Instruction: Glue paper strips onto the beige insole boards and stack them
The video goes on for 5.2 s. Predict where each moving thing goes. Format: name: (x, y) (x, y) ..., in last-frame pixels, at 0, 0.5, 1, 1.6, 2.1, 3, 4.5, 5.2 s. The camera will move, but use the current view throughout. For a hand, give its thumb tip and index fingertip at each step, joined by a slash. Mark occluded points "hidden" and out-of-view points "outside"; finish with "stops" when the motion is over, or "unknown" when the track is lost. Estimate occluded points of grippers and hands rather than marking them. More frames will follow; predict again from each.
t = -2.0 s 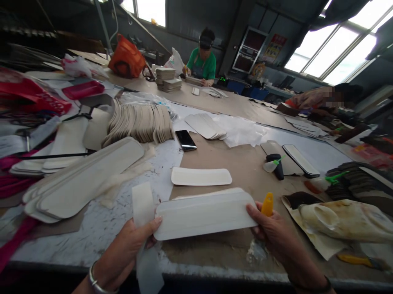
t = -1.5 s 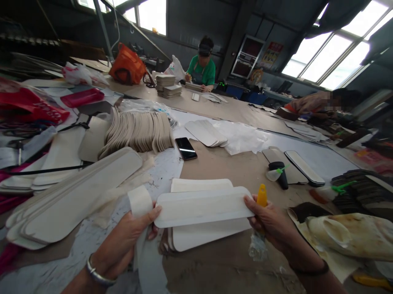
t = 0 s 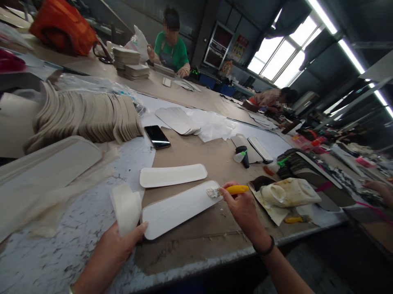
yellow-handled glue brush: (230, 190) (207, 217) (180, 216) (232, 195) (170, 224) (181, 196) (213, 190) (232, 190)
bunch of white paper strips: (127, 212) (124, 215) (121, 217) (122, 217) (119, 248) (119, 221) (124, 211) (124, 213)
single white paper strip: hidden hidden hidden hidden hidden (191, 220) (178, 212) (180, 211)
right hand: (222, 186)/(224, 191) (205, 211)/(201, 207) (184, 212)/(180, 214) (223, 190)/(224, 192) (156, 220)/(158, 225) (169, 214)/(178, 214) (212, 195)/(214, 196) (223, 189)/(223, 195)

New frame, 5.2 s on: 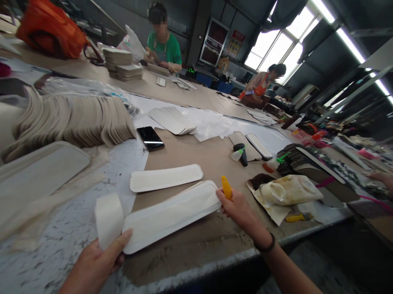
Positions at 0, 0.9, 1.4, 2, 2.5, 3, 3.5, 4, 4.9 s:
yellow-handled glue brush: (228, 191) (228, 212) (224, 209) (204, 209) (179, 227) (182, 230) (177, 229) (180, 239) (218, 209)
bunch of white paper strips: (109, 221) (83, 233) (62, 242) (135, 214) (131, 215) (127, 218) (127, 219) (129, 216) (125, 218)
beige insole board: (172, 216) (159, 242) (163, 244) (135, 273) (136, 269) (135, 269) (136, 268) (139, 266) (140, 258)
single white paper strip: (172, 216) (164, 232) (170, 236) (143, 258) (143, 255) (143, 256) (143, 256) (145, 256) (143, 253)
right hand: (217, 191)/(218, 197) (213, 210)/(220, 215) (205, 212)/(214, 219) (188, 207)/(182, 203) (179, 221)/(170, 223) (177, 222)/(168, 222) (178, 216)/(168, 213) (166, 227)/(161, 231) (215, 208)/(207, 201)

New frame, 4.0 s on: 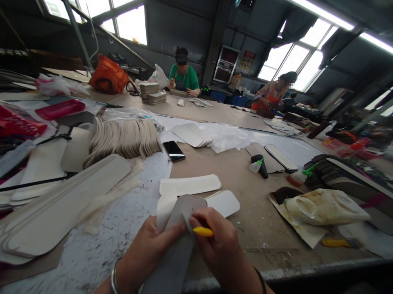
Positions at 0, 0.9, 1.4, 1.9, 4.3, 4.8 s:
yellow-handled glue brush: (205, 232) (237, 214) (224, 216) (240, 206) (328, 204) (340, 206)
bunch of white paper strips: (165, 211) (161, 212) (183, 217) (123, 234) hidden hidden
beige insole board: (174, 251) (171, 249) (180, 262) (184, 227) (188, 186) (188, 186)
single white paper strip: (174, 251) (171, 249) (180, 262) (184, 227) (188, 186) (188, 186)
left hand: (190, 223)/(187, 231) (188, 223)/(183, 231) (208, 238)/(206, 234) (148, 233)/(147, 230) unknown
right hand: (194, 221)/(190, 224) (234, 213)/(226, 207) (205, 222)/(210, 230) (224, 195)/(228, 202) (308, 195)/(309, 201) (327, 204)/(331, 210)

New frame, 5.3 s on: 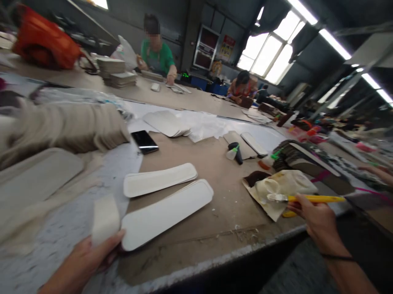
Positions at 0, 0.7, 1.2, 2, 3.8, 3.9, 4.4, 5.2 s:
yellow-handled glue brush: (304, 198) (168, 215) (199, 195) (201, 201) (171, 205) (186, 198) (152, 211) (146, 206)
bunch of white paper strips: (106, 221) (91, 226) (98, 227) (94, 229) (64, 279) (61, 269) (85, 227) (93, 218)
single white paper strip: hidden hidden hidden hidden (150, 224) (170, 231) (181, 228) (170, 219)
left hand: (130, 225)/(123, 246) (116, 236)/(112, 256) (119, 235)/(114, 259) (119, 236)/(110, 264) (83, 249)/(106, 253) (84, 245)/(101, 253) (113, 229)/(110, 242) (121, 223)/(110, 243)
right hand: (290, 194)/(292, 198) (157, 215)/(163, 216) (191, 195)/(195, 195) (198, 202)/(192, 201) (144, 206)/(155, 209) (158, 206)/(169, 206) (151, 229)/(162, 223) (152, 222)/(160, 215)

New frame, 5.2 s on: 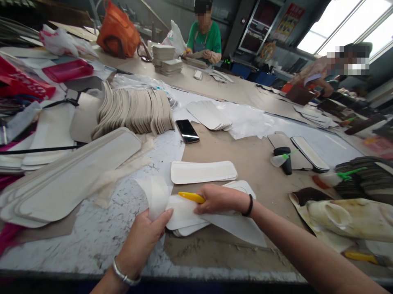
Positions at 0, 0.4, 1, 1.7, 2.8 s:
yellow-handled glue brush: (194, 198) (250, 192) (240, 190) (267, 202) (264, 216)
bunch of white paper strips: (155, 196) (155, 198) (156, 197) (155, 200) (140, 206)
beige insole board: (208, 206) (207, 207) (204, 207) (210, 207) (201, 215)
single white paper strip: (218, 219) (206, 207) (203, 208) (209, 207) (200, 215)
left hand: (176, 208)/(165, 221) (175, 209)/(167, 217) (172, 212)/(165, 219) (176, 211)/(166, 221) (164, 215)/(158, 219)
right hand: (199, 214)/(206, 210) (245, 200)/(249, 206) (239, 198)/(241, 200) (248, 198)/(253, 206) (246, 200)/(248, 210)

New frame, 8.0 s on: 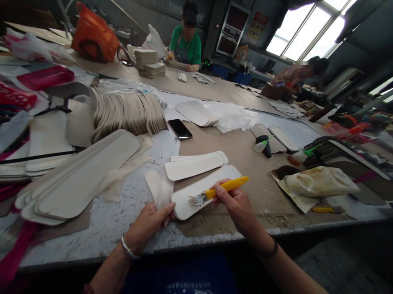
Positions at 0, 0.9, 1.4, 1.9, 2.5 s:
yellow-handled glue brush: (217, 190) (250, 171) (252, 175) (214, 195) (239, 182)
left hand: (178, 202)/(173, 219) (178, 203)/(166, 224) unknown
right hand: (212, 185)/(212, 188) (247, 168)/(245, 170) (244, 175)/(240, 176) (217, 188)/(215, 192) (234, 179)/(232, 181)

